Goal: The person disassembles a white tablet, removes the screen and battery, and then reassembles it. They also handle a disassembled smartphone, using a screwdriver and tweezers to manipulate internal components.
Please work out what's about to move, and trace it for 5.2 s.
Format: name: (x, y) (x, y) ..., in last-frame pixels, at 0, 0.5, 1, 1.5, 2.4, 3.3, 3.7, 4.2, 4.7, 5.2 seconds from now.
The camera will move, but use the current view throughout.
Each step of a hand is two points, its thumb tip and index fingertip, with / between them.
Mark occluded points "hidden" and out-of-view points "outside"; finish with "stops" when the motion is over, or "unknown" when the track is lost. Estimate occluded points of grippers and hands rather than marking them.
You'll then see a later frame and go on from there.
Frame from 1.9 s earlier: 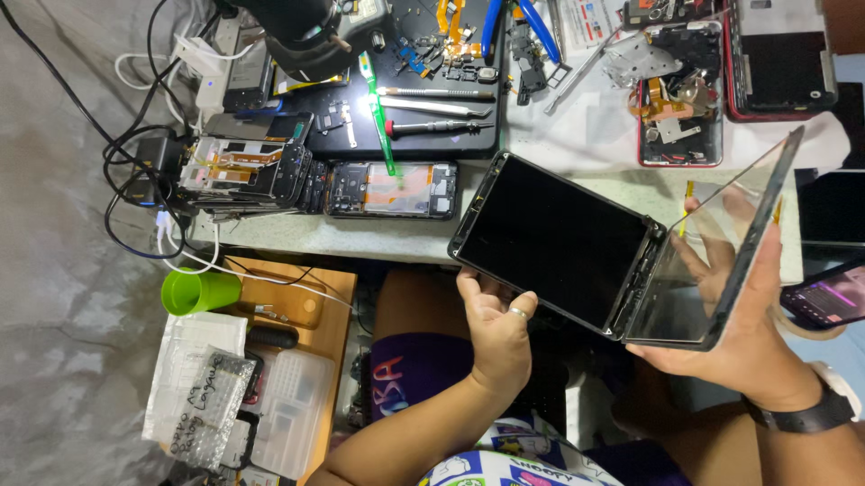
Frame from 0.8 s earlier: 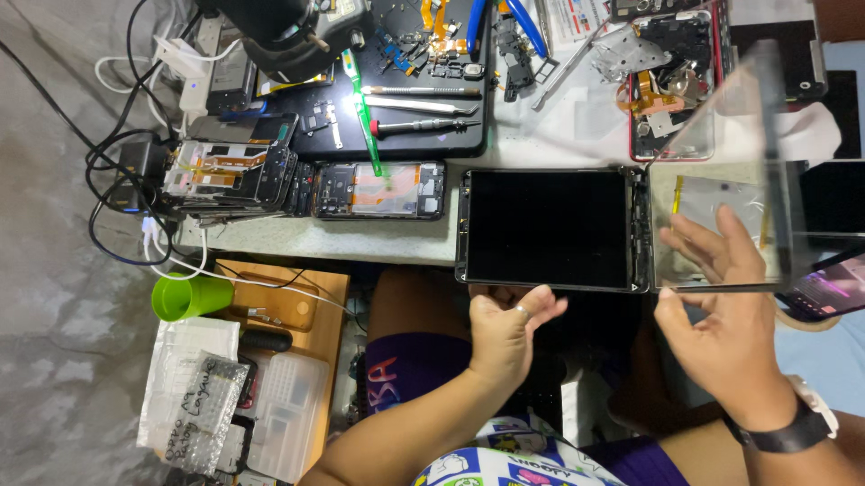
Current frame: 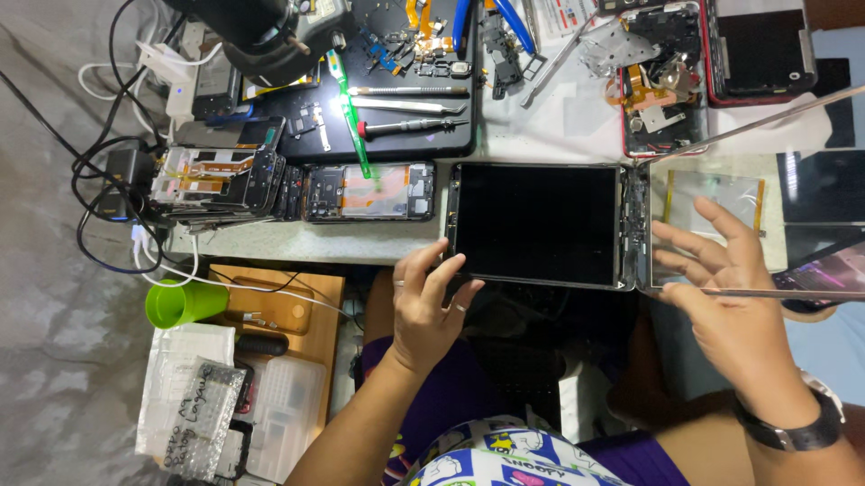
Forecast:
white-framed tablet touchscreen glass: (757, 205) (732, 212) (747, 218) (752, 213) (763, 216) (770, 216) stops
left hand: (477, 279)/(458, 256) (479, 284)/(461, 269) (481, 283)/(449, 265) (482, 280)/(455, 263) (483, 278)/(460, 263) (606, 248)/(632, 199) (610, 249)/(636, 200) (615, 240)/(632, 187) (616, 245)/(635, 187) (599, 288)/(617, 243)
right hand: (668, 289)/(701, 202) (680, 268)/(700, 205) (672, 274)/(695, 212) (675, 272)/(693, 215) (687, 270)/(696, 214) stops

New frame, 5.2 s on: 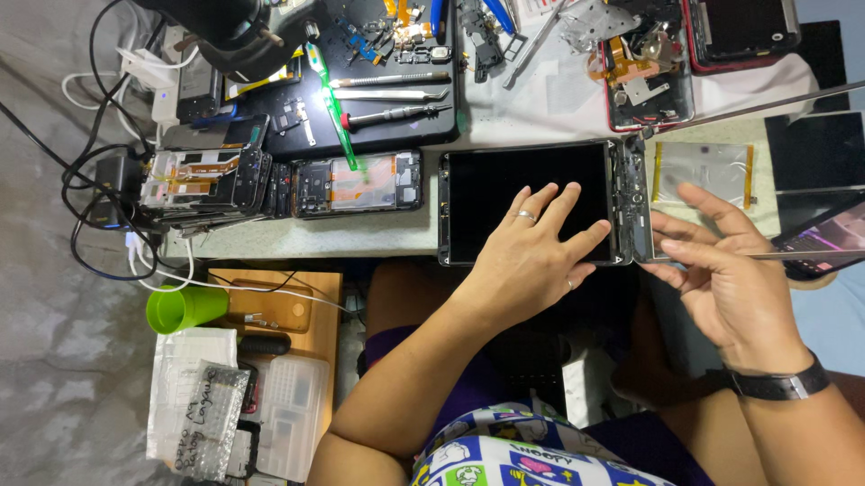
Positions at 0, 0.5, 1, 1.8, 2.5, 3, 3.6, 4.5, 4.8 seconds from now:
white-framed tablet touchscreen glass: (758, 182) (762, 181) (760, 183) (752, 181) (707, 188) (715, 186) (733, 186) stops
left hand: (589, 269)/(604, 222) (574, 261)/(621, 237) (574, 264)/(621, 237) (587, 270)/(595, 209) (428, 251)/(430, 227) (441, 242)/(437, 217) (448, 190)/(442, 159) (454, 181)/(450, 156) (451, 167)/(443, 150)

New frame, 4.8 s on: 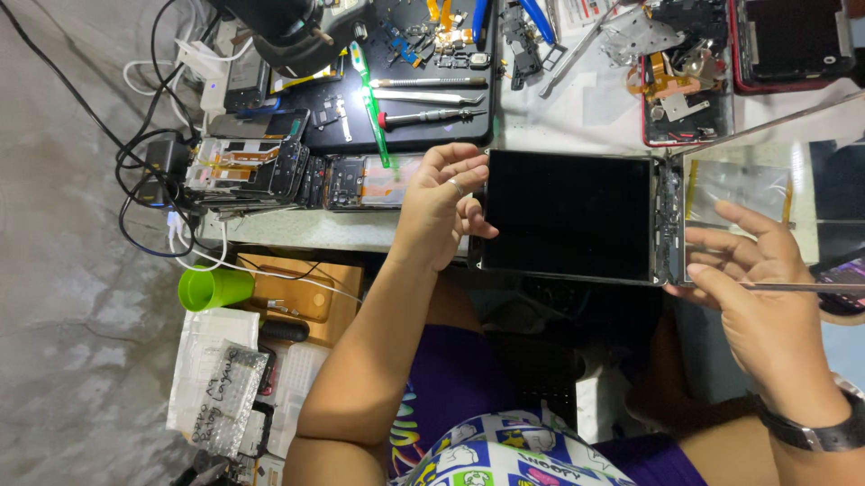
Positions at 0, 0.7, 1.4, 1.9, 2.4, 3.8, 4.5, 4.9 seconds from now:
white-framed tablet touchscreen glass: (776, 204) (784, 204) (786, 199) (806, 196) (854, 177) outside outside outside
black LCD panel with white back: (568, 216) (577, 208) (673, 184) (716, 188) (746, 185) (763, 187) (767, 183) (773, 186)
left hand: (481, 167)/(474, 150) (509, 181)/(489, 134) (707, 144)/(702, 57) (796, 138)/(782, 48) (859, 127)/(840, 49) (617, 217)/(630, 168) (603, 194)/(634, 160) (606, 190)/(616, 159)
right hand: (696, 266)/(721, 207) (700, 265)/(725, 206) (711, 266)/(731, 202) (687, 286)/(727, 208) (674, 278)/(694, 246) (681, 270)/(692, 271) (671, 260)/(689, 246) (677, 254)/(695, 239)

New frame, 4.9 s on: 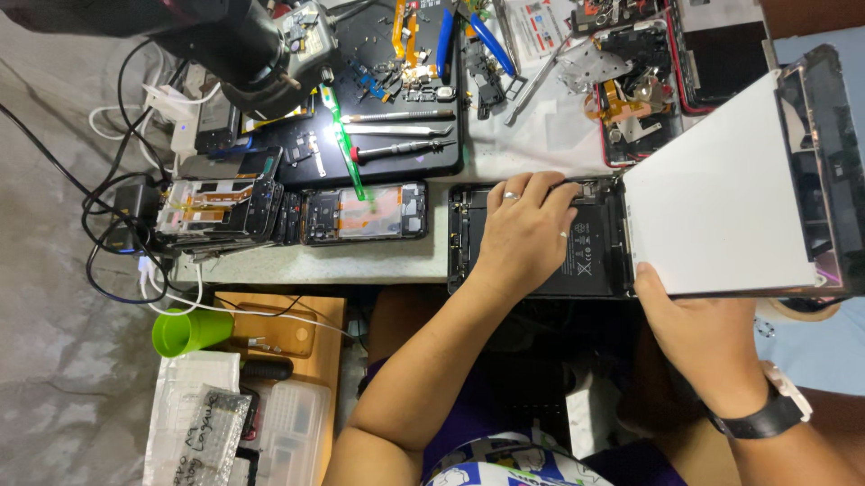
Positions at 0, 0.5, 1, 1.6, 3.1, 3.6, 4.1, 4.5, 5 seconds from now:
white-framed tablet touchscreen glass: (824, 173) (815, 173) (812, 173) (803, 175) (806, 177) (772, 177) (770, 177) (784, 180) (787, 182)
black LCD panel with white back: (719, 203) (712, 202) (711, 202) (705, 202) (711, 204) (693, 205) (694, 206) (700, 208) (701, 207)
left hand: (570, 214)/(576, 184) (553, 220)/(585, 186) (553, 221)/(574, 188) (566, 224)/(596, 194) (561, 220)/(560, 218) (587, 228)/(591, 192) (588, 230)/(592, 196) (585, 226)/(593, 193) (585, 224)/(591, 191)

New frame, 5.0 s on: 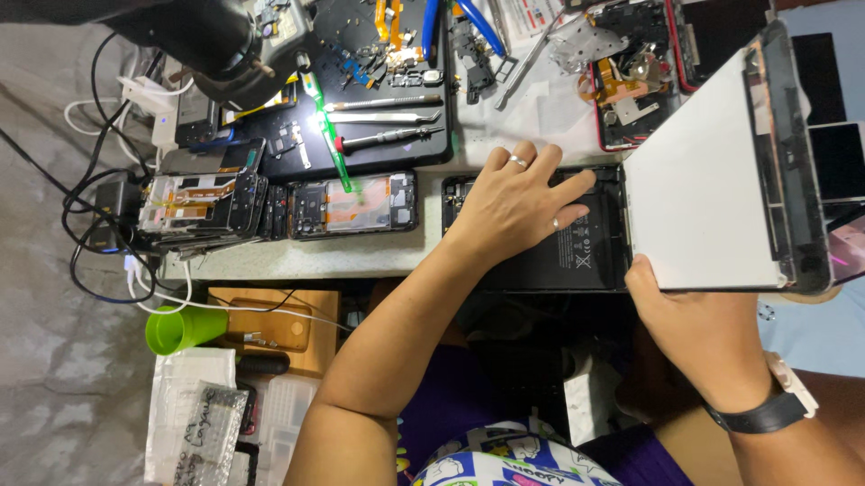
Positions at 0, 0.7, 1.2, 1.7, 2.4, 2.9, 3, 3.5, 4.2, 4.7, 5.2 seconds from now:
white-framed tablet touchscreen glass: (792, 162) (791, 157) (788, 161) (792, 160) (799, 163) (821, 150) (823, 149) (816, 153) (774, 152) (771, 154) (790, 150)
black LCD panel with white back: (701, 190) (702, 188) (701, 191) (702, 190) (708, 192) (723, 184) (723, 183) (722, 186) (697, 186) (694, 187) (705, 184)
left hand: (581, 211)/(587, 176) (570, 199)/(579, 182) (577, 203)/(592, 178) (579, 207)/(592, 181) (574, 208)/(592, 182) (567, 192)/(584, 171) (564, 187)/(582, 168) (563, 190)/(596, 160) (561, 198)/(590, 178) (568, 202)/(590, 174) (593, 187)/(596, 186)

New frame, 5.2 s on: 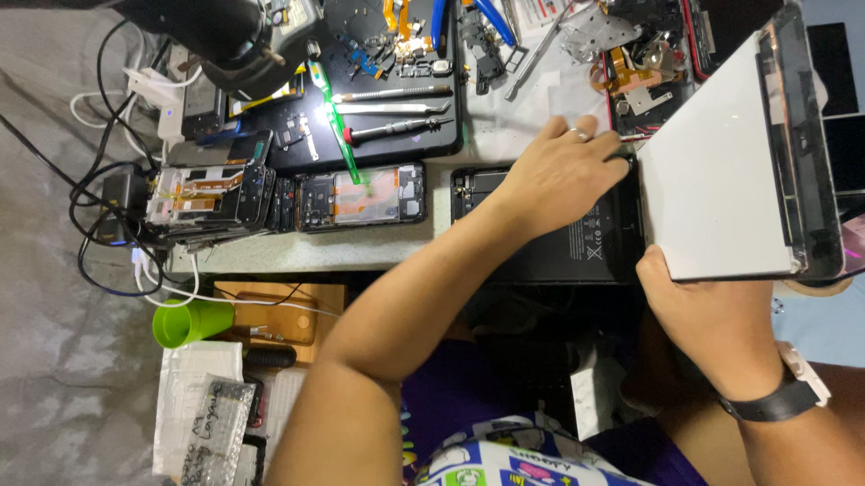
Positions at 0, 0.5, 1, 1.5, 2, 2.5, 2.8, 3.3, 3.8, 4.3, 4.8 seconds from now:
white-framed tablet touchscreen glass: (802, 142) (789, 141) (771, 149) (760, 148) (767, 141) (761, 142) (771, 145) (771, 143) (778, 140) (780, 143) (788, 147)
black LCD panel with white back: (714, 177) (709, 175) (701, 179) (692, 180) (696, 175) (696, 175) (699, 177) (695, 179) (698, 177) stops
left hand: (600, 181)/(603, 180) (583, 181)/(590, 180) (585, 184)/(591, 178) (579, 177)/(596, 172) (588, 193)/(576, 190) (611, 177)/(595, 178) (580, 204)/(577, 204) (615, 257)/(607, 198) (621, 239)/(590, 188) (609, 232)/(577, 192) (570, 189)/(579, 191)

